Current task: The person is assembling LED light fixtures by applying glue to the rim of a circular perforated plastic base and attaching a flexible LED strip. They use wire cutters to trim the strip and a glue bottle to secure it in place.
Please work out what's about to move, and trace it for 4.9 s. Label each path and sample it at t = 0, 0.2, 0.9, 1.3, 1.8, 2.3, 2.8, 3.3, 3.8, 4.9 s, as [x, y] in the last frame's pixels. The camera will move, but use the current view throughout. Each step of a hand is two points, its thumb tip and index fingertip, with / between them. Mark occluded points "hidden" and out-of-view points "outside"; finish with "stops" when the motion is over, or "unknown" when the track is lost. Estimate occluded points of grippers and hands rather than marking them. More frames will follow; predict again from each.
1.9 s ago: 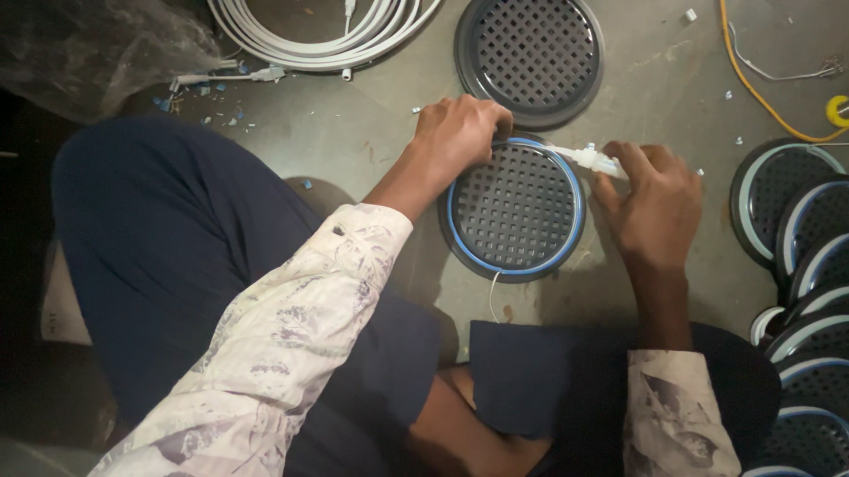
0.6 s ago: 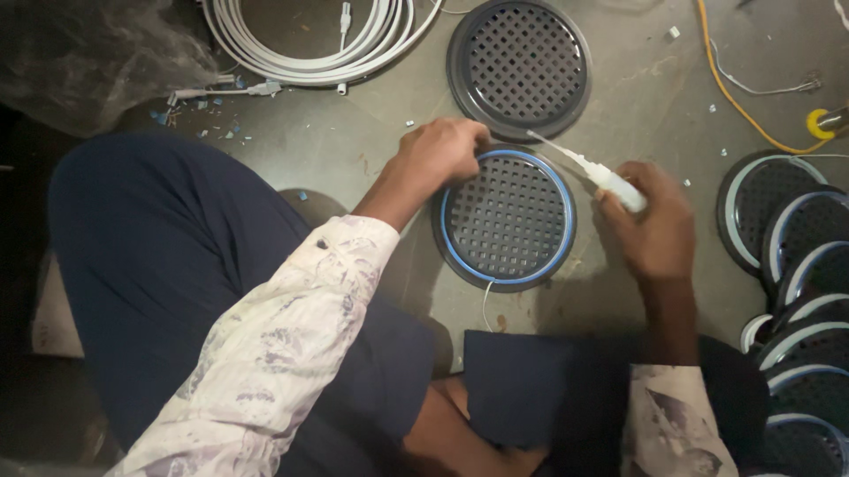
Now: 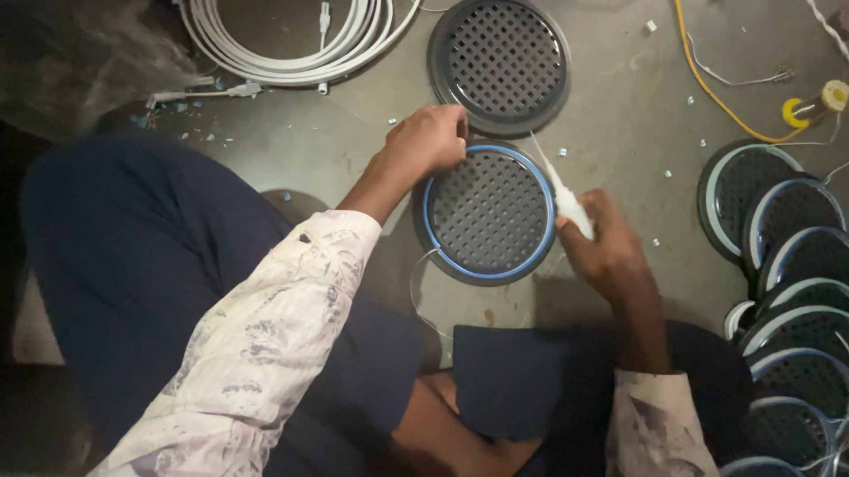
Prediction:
white glue bottle with long nozzle: [572, 209] [598, 192] [589, 180] [582, 176] [581, 174] [583, 190] [578, 211] [586, 195] [570, 184] [584, 194]
left hand: [458, 146]/[462, 136] [467, 153]/[488, 137] [468, 158]/[492, 145] [469, 161]/[492, 146] [468, 162]/[492, 146] [441, 175]/[439, 166] [459, 154]/[469, 143] [463, 164]/[486, 150] [467, 164]/[485, 152] [449, 167]/[450, 151]
right hand: [565, 218]/[583, 203] [586, 201]/[604, 185] [582, 193]/[595, 171] [580, 190]/[593, 164] [581, 192]/[593, 163] [573, 200]/[592, 185] [567, 222]/[584, 210] [576, 202]/[592, 186] [567, 194]/[578, 171] [573, 201]/[592, 185]

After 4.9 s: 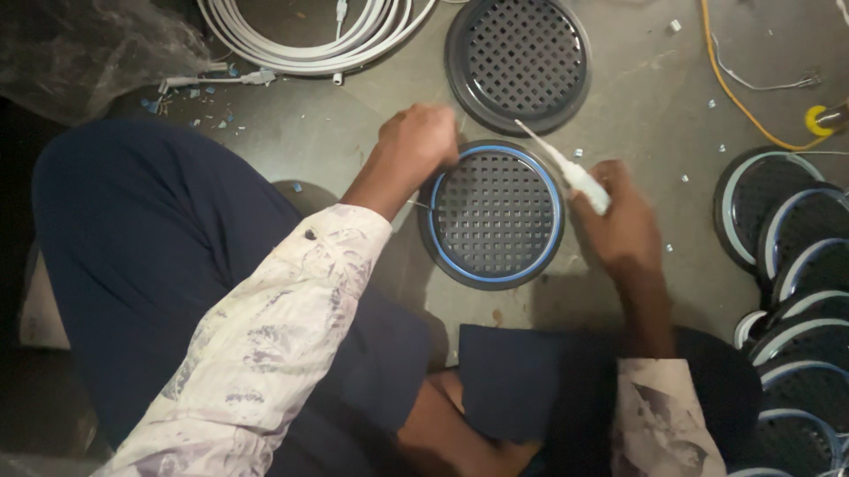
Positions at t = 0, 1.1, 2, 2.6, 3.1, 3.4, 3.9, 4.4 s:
white glue bottle with long nozzle: [585, 186] [610, 180] [610, 196] [637, 193] stops
left hand: [449, 156]/[449, 139] [468, 145]/[495, 133] [469, 146]/[495, 131] [464, 148]/[492, 133] [461, 151]/[491, 135] [469, 142]/[499, 126] stops
right hand: [574, 193]/[594, 176] [590, 193]/[605, 178] [582, 208]/[594, 206] [574, 242]/[607, 254] [633, 232]/[641, 238] [613, 235]/[622, 253] [561, 223]/[574, 225] [558, 189]/[553, 163]

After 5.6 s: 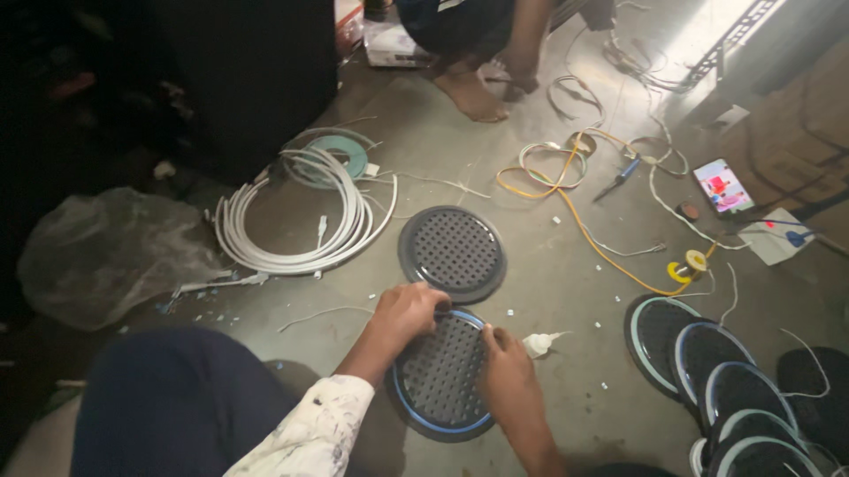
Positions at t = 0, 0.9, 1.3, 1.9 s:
round black perforated base with blue LED strip: [444, 374] [464, 372] [467, 361] [467, 360]
red and black wire cutters: [512, 73] [512, 73] [512, 73] [538, 238]
left hand: [431, 324]/[446, 304] [450, 309]/[451, 301] [449, 291]/[452, 289] [448, 306]/[457, 292]
right hand: [496, 360]/[489, 325] [481, 331]/[493, 301] [486, 326]/[497, 305] [527, 252]/[539, 240]

